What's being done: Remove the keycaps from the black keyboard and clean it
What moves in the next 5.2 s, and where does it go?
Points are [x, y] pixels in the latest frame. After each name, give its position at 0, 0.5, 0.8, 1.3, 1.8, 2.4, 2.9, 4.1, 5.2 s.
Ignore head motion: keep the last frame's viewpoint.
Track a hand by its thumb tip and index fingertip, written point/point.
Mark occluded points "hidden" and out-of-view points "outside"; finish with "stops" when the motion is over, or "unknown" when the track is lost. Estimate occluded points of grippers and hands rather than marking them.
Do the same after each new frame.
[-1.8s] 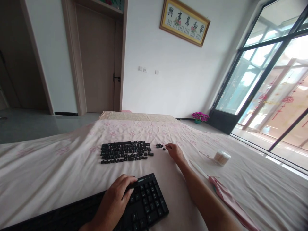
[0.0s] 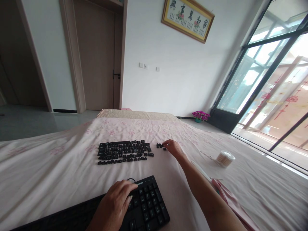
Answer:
left hand: [128, 195]/[138, 187] [127, 195]/[138, 188] [128, 195]/[138, 188] [128, 195]/[138, 188] [128, 195]/[138, 189] [127, 195]/[138, 188] [127, 196]/[138, 190] [121, 194]/[130, 187] [122, 194]/[130, 185]

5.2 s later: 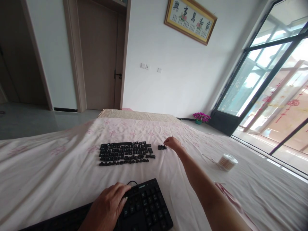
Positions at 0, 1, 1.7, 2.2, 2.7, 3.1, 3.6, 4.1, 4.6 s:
left hand: [124, 197]/[133, 188] [124, 197]/[133, 188] [124, 196]/[132, 189] [124, 197]/[132, 188] [124, 197]/[132, 188] [124, 196]/[132, 188] [124, 196]/[132, 188] [124, 196]/[133, 189] [111, 196]/[120, 191]
right hand: [165, 144]/[165, 143] [164, 143]/[164, 143] [164, 144]/[164, 143] [166, 147]/[166, 146] [166, 145]/[165, 144] [165, 145]/[164, 143] [165, 145]/[164, 143] [165, 135]/[162, 140] [150, 163]/[150, 164]

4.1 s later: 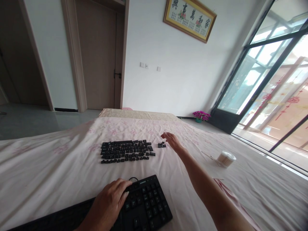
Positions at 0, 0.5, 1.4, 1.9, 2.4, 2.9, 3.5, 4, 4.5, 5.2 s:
wire keycap puller: hidden [151, 167] [130, 192] [131, 187] [135, 183] [130, 200] [130, 200] [131, 191] [131, 202] [144, 180]
black keycap: hidden hidden hidden hidden hidden hidden [121, 214] [122, 211] [122, 209] [139, 187]
left hand: [126, 192]/[133, 185] [113, 191]/[121, 187] [111, 202]/[120, 199] [112, 205]/[120, 203] [117, 210]/[123, 206] [127, 209]/[126, 213] [121, 206]/[126, 197] [124, 210]/[127, 208] [122, 202]/[125, 201] [124, 202]/[125, 200]
right hand: [165, 134]/[162, 138] [150, 160]/[150, 161] [123, 199]/[120, 214] [123, 198]/[121, 215] [127, 191]/[124, 208] [129, 203]/[125, 216] [140, 198]/[129, 206] [138, 192]/[130, 185] [129, 202]/[127, 200] [143, 181]/[141, 179]

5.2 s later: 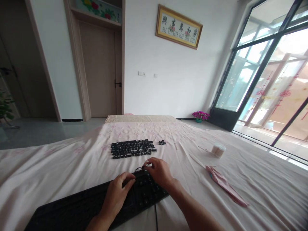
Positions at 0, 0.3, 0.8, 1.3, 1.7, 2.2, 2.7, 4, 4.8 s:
wire keycap puller: [148, 166] [164, 147] hidden hidden hidden [142, 172] [144, 168] [142, 174] [143, 169]
black keycap: [144, 168] [161, 147] stops
left hand: [134, 179]/[135, 179] [132, 182]/[135, 182] [133, 182]/[136, 182] [133, 182]/[136, 183] [132, 182]/[136, 182] [132, 182]/[136, 179] [133, 183]/[137, 180] [138, 182]/[141, 173] [136, 178]/[137, 169]
right hand: [147, 166]/[146, 165] [163, 147]/[163, 147] [162, 145]/[162, 145] [162, 144]/[161, 144] [158, 138]/[153, 144] [143, 167]/[140, 170] [138, 174]/[136, 183] [145, 174]/[139, 175] [144, 171]/[142, 170]

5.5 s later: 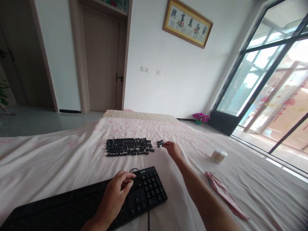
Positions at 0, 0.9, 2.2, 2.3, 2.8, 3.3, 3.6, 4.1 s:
wire keycap puller: [165, 146] [166, 143] hidden hidden [146, 169] hidden hidden hidden
left hand: [131, 181]/[135, 178] [131, 181]/[135, 179] [131, 184]/[136, 184] [132, 183]/[135, 186] [133, 187]/[138, 187] [140, 183]/[141, 187] stops
right hand: [165, 146]/[165, 145] [166, 140]/[164, 144] [135, 180]/[133, 187] [133, 182]/[132, 188] [140, 175]/[137, 184] [142, 184]/[139, 190] [143, 186]/[139, 191] [144, 188]/[139, 193]

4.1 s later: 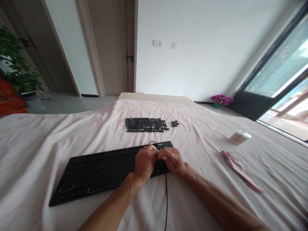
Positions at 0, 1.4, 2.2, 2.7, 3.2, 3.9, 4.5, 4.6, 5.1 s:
wire keycap puller: hidden [160, 145] hidden hidden hidden [166, 143] [159, 160] [160, 161] [161, 159]
black keycap: hidden [154, 147] [181, 125] [179, 126] stops
left hand: [160, 154]/[160, 157] [153, 150]/[152, 143] [153, 153]/[157, 151] [154, 152]/[158, 152] [153, 151]/[157, 150] [145, 158]/[150, 157] stops
right hand: [164, 156]/[160, 160] [158, 148]/[157, 148] [184, 125]/[182, 125] [182, 125]/[180, 124] [179, 119]/[174, 126] [161, 149]/[158, 154] [157, 161]/[153, 169] stops

